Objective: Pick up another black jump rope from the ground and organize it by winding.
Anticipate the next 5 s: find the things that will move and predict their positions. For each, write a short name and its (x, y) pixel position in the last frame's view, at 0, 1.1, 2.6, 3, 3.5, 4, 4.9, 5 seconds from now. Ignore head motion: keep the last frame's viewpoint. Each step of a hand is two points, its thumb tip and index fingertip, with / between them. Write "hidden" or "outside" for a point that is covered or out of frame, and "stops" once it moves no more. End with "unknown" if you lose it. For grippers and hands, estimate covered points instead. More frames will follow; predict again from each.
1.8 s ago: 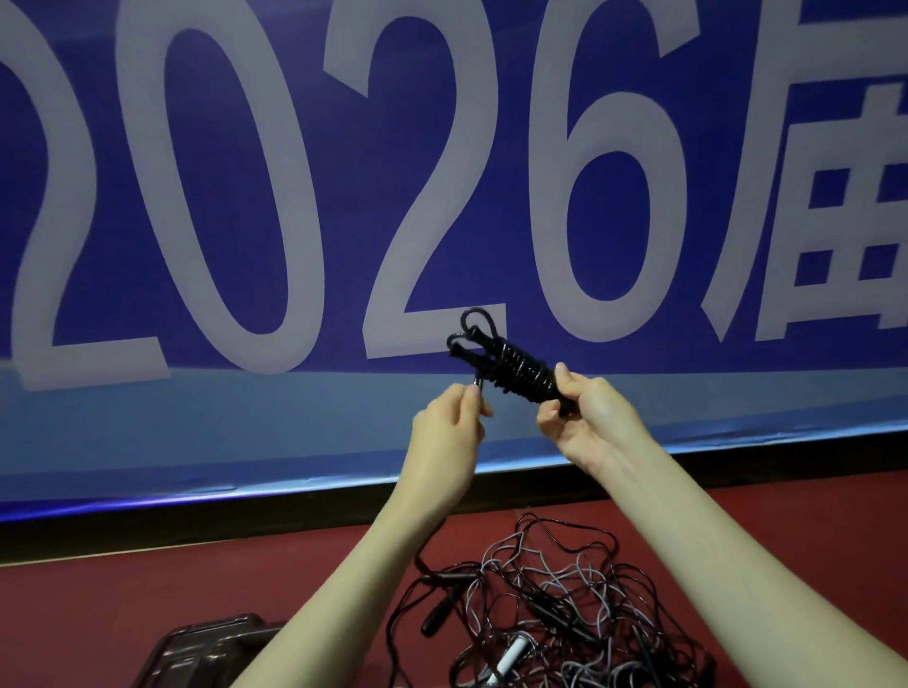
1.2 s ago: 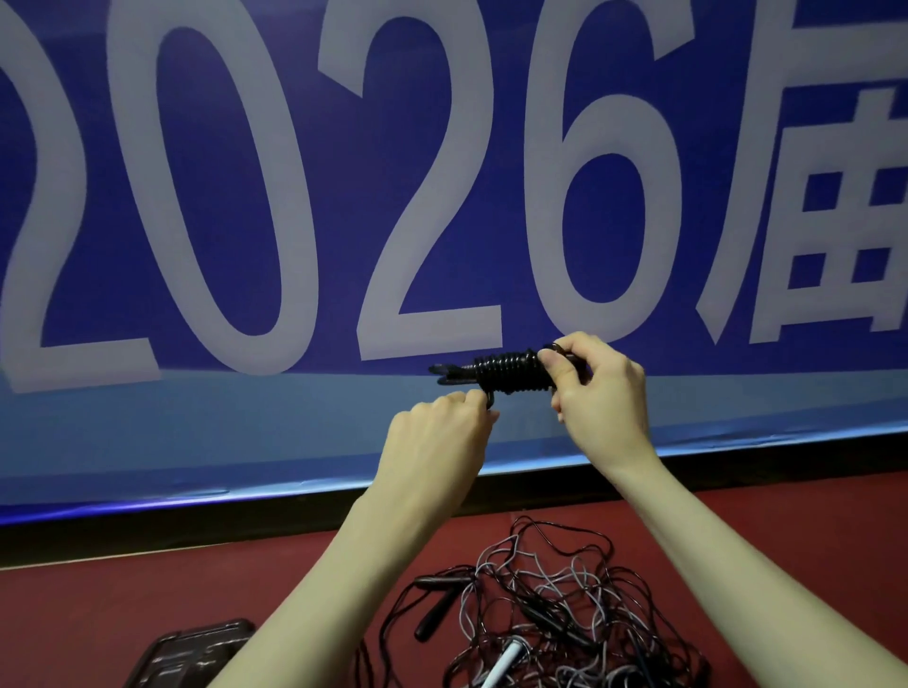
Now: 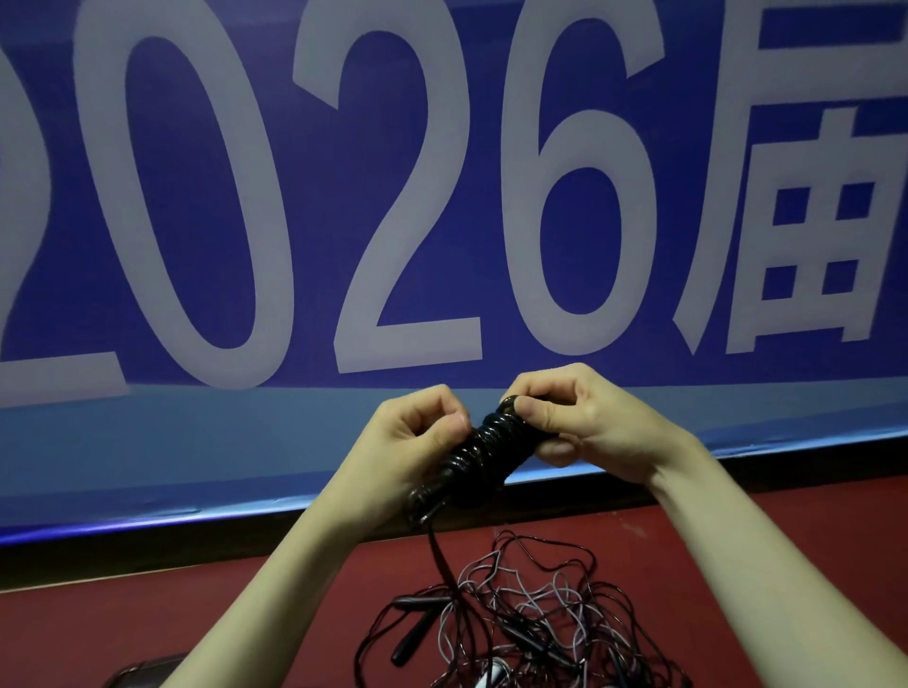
black jump rope: (482, 454) (479, 377) (453, 408) (452, 403) (490, 364) (497, 377) (532, 457) (530, 457)
left hand: (474, 424)/(459, 442) (466, 432)/(439, 449) (416, 391)/(420, 406) (399, 408)/(433, 397) (450, 412)/(466, 429) (471, 417)/(450, 421) (503, 488)/(464, 507) (501, 473)/(459, 506)
right hand: (507, 408)/(506, 433) (517, 351)/(511, 380) (490, 366)/(484, 398) (485, 361)/(482, 392) (528, 348)/(520, 371) (530, 345)/(531, 372) (544, 401)/(556, 427) (540, 404)/(552, 428)

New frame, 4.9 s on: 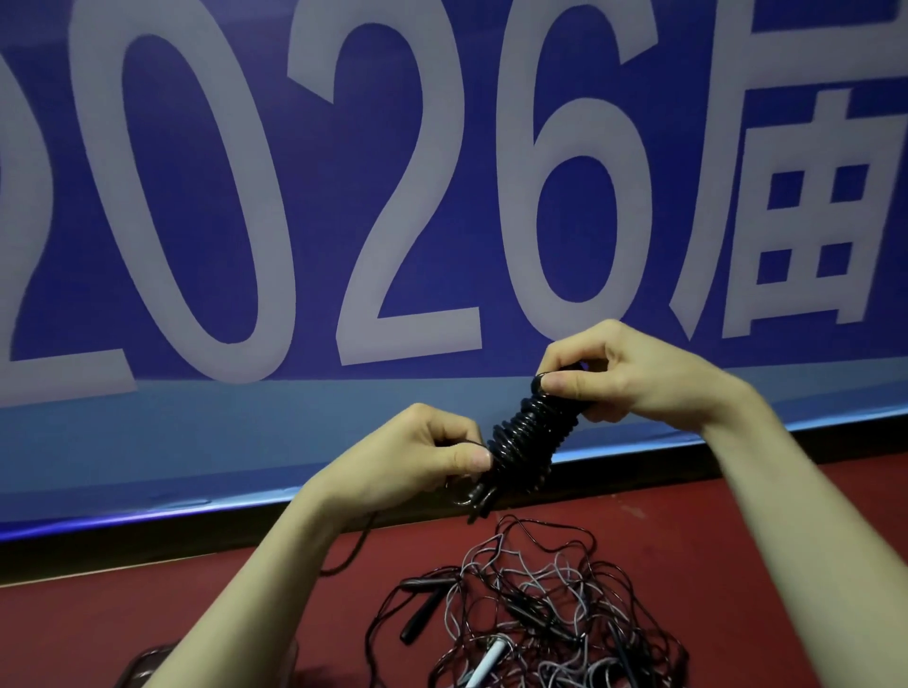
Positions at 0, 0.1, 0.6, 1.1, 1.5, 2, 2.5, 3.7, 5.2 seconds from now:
black jump rope: (528, 437) (525, 437) (489, 394) (461, 379) (477, 357) (463, 372) (471, 425) (457, 364) (455, 397)
left hand: (501, 466)/(464, 485) (499, 452)/(460, 485) (456, 345)/(466, 434) (417, 370)/(401, 403) (418, 391)/(415, 395) (386, 423)/(390, 409) (420, 416)/(422, 435) (398, 341)/(428, 360) (406, 345)/(415, 362)
right hand: (539, 384)/(550, 408) (535, 387)/(547, 409) (528, 339)/(524, 370) (498, 342)/(494, 364) (521, 331)/(518, 358) (494, 342)/(500, 355) (498, 373)/(511, 400) (492, 356)/(500, 363) (442, 396)/(431, 343)

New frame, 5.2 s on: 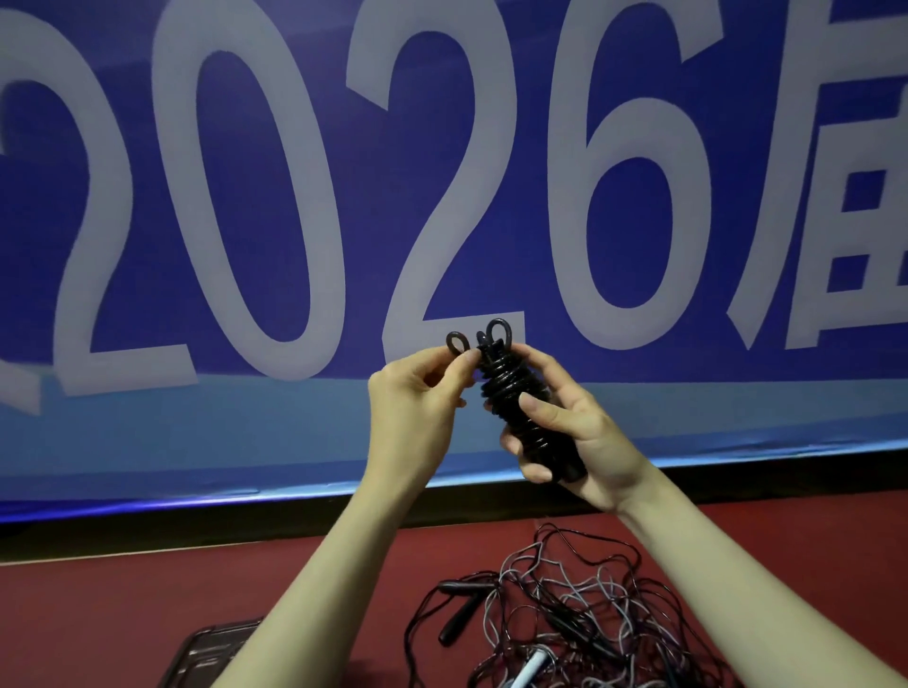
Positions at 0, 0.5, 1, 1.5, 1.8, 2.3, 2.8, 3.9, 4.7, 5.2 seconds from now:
black jump rope: (522, 403) (513, 415) (509, 432) (516, 435) (525, 435) (536, 432) (546, 434) (538, 437) (541, 422) (549, 419)
left hand: (472, 349)/(481, 366) (462, 364)/(443, 384) (450, 397)/(433, 406) (455, 399)/(441, 418) (469, 401)/(450, 418) (490, 408)/(466, 389) (490, 395)/(465, 399) (480, 401)/(462, 400) (454, 375)/(460, 368) (459, 378)/(480, 376)
right hand: (511, 402)/(498, 347) (502, 410)/(486, 359) (501, 437)/(474, 377) (511, 439)/(474, 389) (519, 436)/(480, 391) (536, 428)/(488, 387) (551, 428)/(491, 389) (537, 430)/(482, 389) (537, 410)/(486, 374) (539, 408)/(498, 371)

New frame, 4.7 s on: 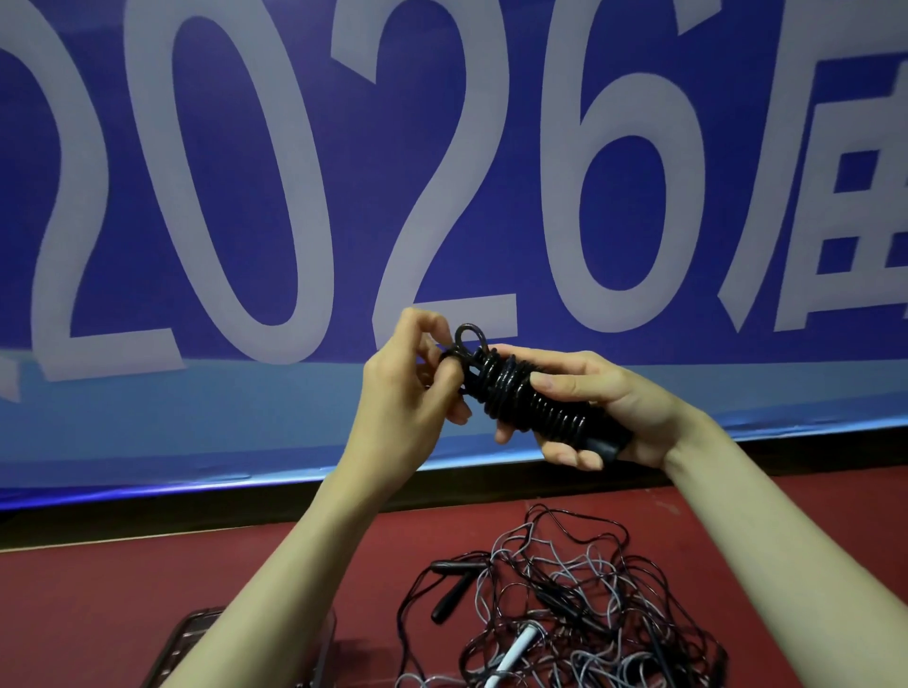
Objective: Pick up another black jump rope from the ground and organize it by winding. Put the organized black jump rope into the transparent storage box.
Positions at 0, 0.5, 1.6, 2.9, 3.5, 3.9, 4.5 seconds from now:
black jump rope: (532, 400) (540, 398) (536, 418) (310, 649) outside outside outside
left hand: (443, 354)/(449, 346) (449, 357)/(470, 355) (430, 381)/(433, 390) outside/(285, 629) outside outside outside
right hand: (528, 387)/(476, 352) (530, 386)/(488, 350) (529, 414)/(501, 399) (314, 674)/(313, 630) outside/(301, 656) outside/(323, 682) outside

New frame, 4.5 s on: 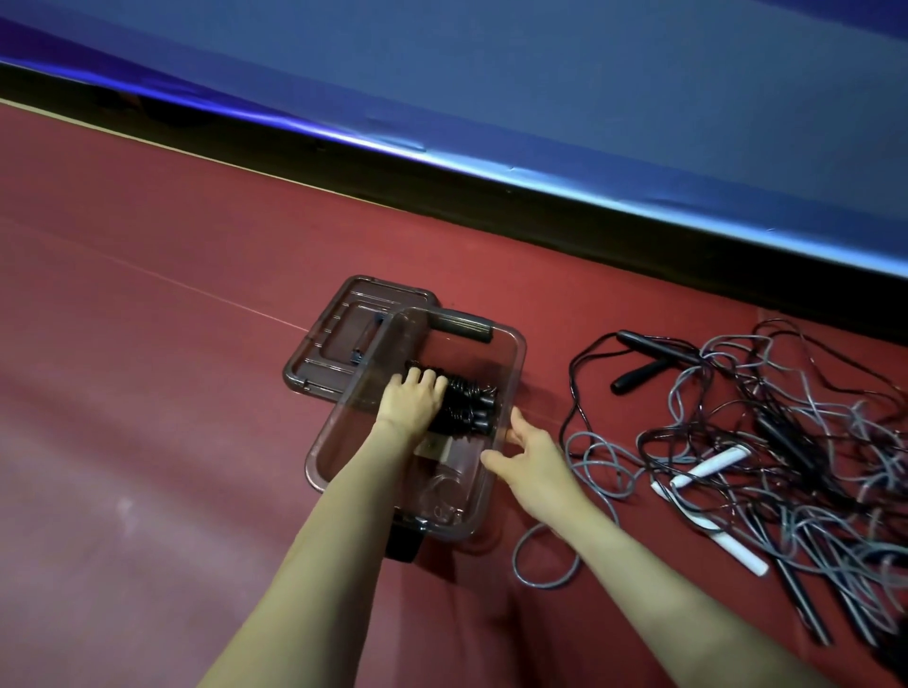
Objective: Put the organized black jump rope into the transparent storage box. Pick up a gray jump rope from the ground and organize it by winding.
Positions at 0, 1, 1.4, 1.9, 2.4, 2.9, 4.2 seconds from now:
gray jump rope with black handles: (599, 468) (599, 468) (599, 468) (607, 494) (870, 387) outside hidden
left hand: (420, 400)/(432, 377) (707, 387)/(688, 381) (648, 461)/(638, 434) (609, 483)/(588, 482) (907, 327)/(893, 361) unknown
right hand: (477, 457)/(493, 403) (863, 441)/(840, 441) (865, 498)/(835, 501) (797, 526)/(773, 523) outside outside unknown

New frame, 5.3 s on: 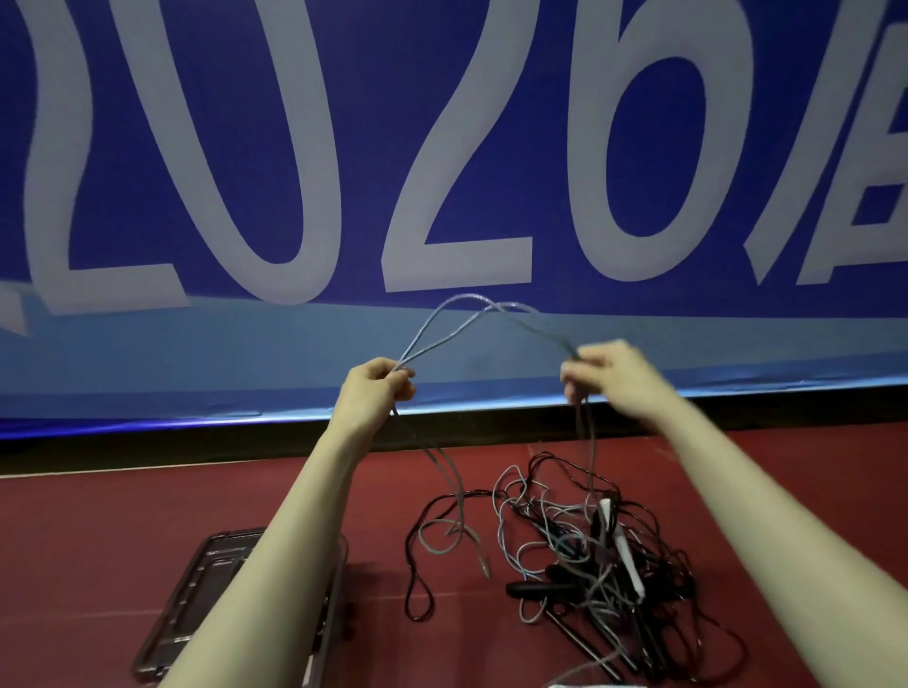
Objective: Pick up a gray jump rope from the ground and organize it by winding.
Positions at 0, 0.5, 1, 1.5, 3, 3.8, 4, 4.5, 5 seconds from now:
gray jump rope with black handles: (485, 305) (520, 360) (508, 341) (463, 339) (481, 346) (435, 392) (473, 422) (470, 413) (486, 420)
left hand: (403, 370)/(416, 374) (418, 364)/(433, 330) (484, 334)/(496, 357) (408, 316)/(429, 330) (474, 331)/(479, 354) (373, 386)/(388, 393) (409, 400)/(421, 388) (479, 368)/(465, 399) (443, 355)/(443, 383)
right hand: (566, 373)/(568, 387) (564, 344)/(563, 364) (522, 396)/(527, 406) (550, 502)/(556, 515) (514, 402)/(531, 414) (536, 426)/(557, 431) (523, 399)/(541, 407) (513, 425)/(528, 439) (520, 454)/(538, 457)

